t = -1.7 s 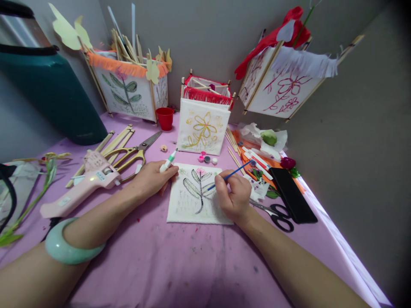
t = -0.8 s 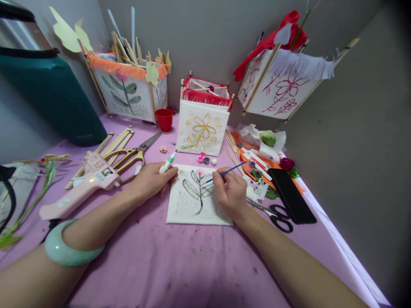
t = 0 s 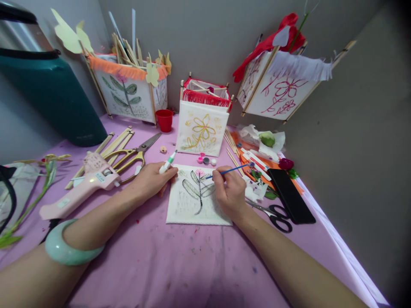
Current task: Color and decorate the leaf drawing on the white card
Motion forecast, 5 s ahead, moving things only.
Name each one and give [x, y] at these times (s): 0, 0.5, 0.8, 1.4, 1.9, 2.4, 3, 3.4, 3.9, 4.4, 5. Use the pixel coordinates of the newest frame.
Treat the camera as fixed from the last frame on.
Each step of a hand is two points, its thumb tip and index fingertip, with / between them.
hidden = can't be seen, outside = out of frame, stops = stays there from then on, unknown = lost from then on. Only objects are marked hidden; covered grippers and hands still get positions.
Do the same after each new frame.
blue paintbrush: [227, 172] [228, 172] [225, 174] [227, 174] [227, 176] [228, 177] [223, 182] [227, 179] [223, 181] [248, 163] [238, 163]
right hand: [215, 174]/[213, 176] [215, 175]/[212, 176] [214, 176]/[212, 179] [216, 178]/[214, 183] [217, 180]/[216, 186] [215, 182]/[215, 190] [214, 184]/[216, 195] [217, 183]/[217, 191] [216, 183]/[217, 193] [240, 164]/[234, 167] [231, 162]/[228, 163]

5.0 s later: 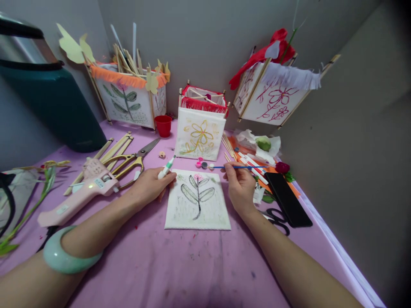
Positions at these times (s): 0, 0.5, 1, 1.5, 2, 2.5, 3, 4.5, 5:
blue paintbrush: [235, 168] [227, 171] [230, 171] [233, 171] [233, 171] [226, 173] [228, 172] [231, 167] [227, 167]
right hand: [228, 167]/[225, 168] [219, 169]/[215, 166] [222, 170]/[219, 168] [222, 170]/[218, 168] [221, 170]/[217, 168] [218, 170]/[213, 166] [219, 171]/[214, 170] [222, 166]/[218, 170] [219, 166]/[216, 166]

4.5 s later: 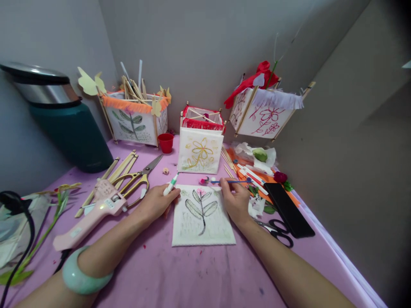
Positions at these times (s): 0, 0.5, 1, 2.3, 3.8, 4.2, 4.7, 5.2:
blue paintbrush: [231, 181] [228, 181] [235, 185] [237, 187] [221, 191] [223, 191] [221, 190] [225, 190]
white marker with green tip: [171, 186] [171, 185] [166, 181] [189, 169] [176, 179] [177, 179] [176, 179] [174, 177]
left hand: [181, 189]/[178, 199] [181, 189]/[178, 199] [177, 185]/[175, 187] [194, 175]/[187, 178] [183, 184]/[180, 193] [182, 185]/[181, 193] [183, 184]/[180, 192] [181, 183]/[178, 192]
right hand: [223, 181]/[220, 184] [220, 181]/[217, 181] [228, 181]/[224, 177] [229, 181]/[224, 177] [214, 188]/[209, 184] [214, 187]/[210, 184] [214, 188]/[208, 185] [217, 186]/[213, 183]

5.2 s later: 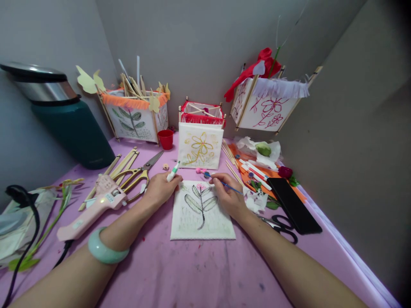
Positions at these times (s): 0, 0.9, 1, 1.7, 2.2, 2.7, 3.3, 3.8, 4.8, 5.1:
blue paintbrush: [225, 185] [228, 184] [227, 185] [226, 184] [235, 178] [230, 184] stops
white marker with green tip: [173, 172] [193, 164] [193, 163] [194, 165] [186, 165] [182, 176] [180, 176] stops
left hand: [181, 178]/[178, 187] [199, 171]/[193, 171] [199, 173]/[193, 172] [200, 173]/[195, 172] [186, 171]/[182, 176] [181, 180]/[178, 182] stops
right hand: [217, 180]/[212, 177] [219, 179]/[213, 177] [218, 180]/[213, 178] [217, 179]/[213, 179] [231, 174]/[223, 178] [217, 183]/[215, 182] [221, 181]/[217, 190] [217, 183]/[213, 192] [214, 185]/[211, 188] [216, 184]/[213, 188]

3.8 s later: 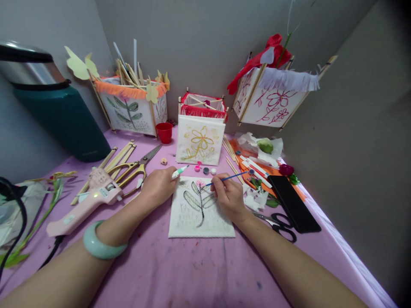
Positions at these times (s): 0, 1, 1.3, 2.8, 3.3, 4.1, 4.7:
blue paintbrush: [227, 179] [226, 179] [229, 179] [228, 176] [233, 173] [233, 188] [193, 199]
white marker with green tip: [178, 172] [178, 173] [178, 173] [178, 172] [178, 172] [176, 168] [180, 186]
left hand: [178, 175]/[175, 178] [179, 176]/[176, 178] [177, 176]/[175, 177] [177, 176]/[176, 178] [177, 176]/[175, 178] [190, 172]/[191, 181] [197, 181]/[203, 187]
right hand: [216, 180]/[213, 188] [214, 182]/[211, 185] [216, 180]/[213, 184] [221, 176]/[217, 183] [224, 174]/[222, 179] [221, 181]/[215, 175] [194, 196]/[189, 173]

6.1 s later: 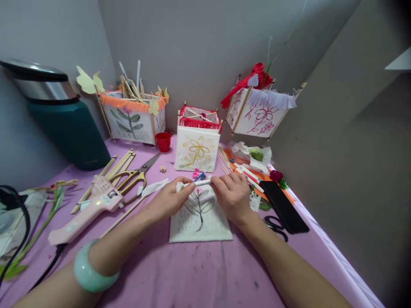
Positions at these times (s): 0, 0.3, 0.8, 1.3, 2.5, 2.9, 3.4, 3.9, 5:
blue paintbrush: [198, 177] [178, 163] [177, 168] stops
white marker with green tip: [202, 182] [240, 176] [222, 182] [219, 185] [223, 182] stops
left hand: [197, 183]/[192, 187] [182, 172]/[173, 185] [180, 174]/[180, 190] stops
right hand: [214, 183]/[211, 180] [225, 179]/[227, 180] [213, 186]/[214, 187] [209, 191]/[210, 192] [214, 186]/[214, 188] stops

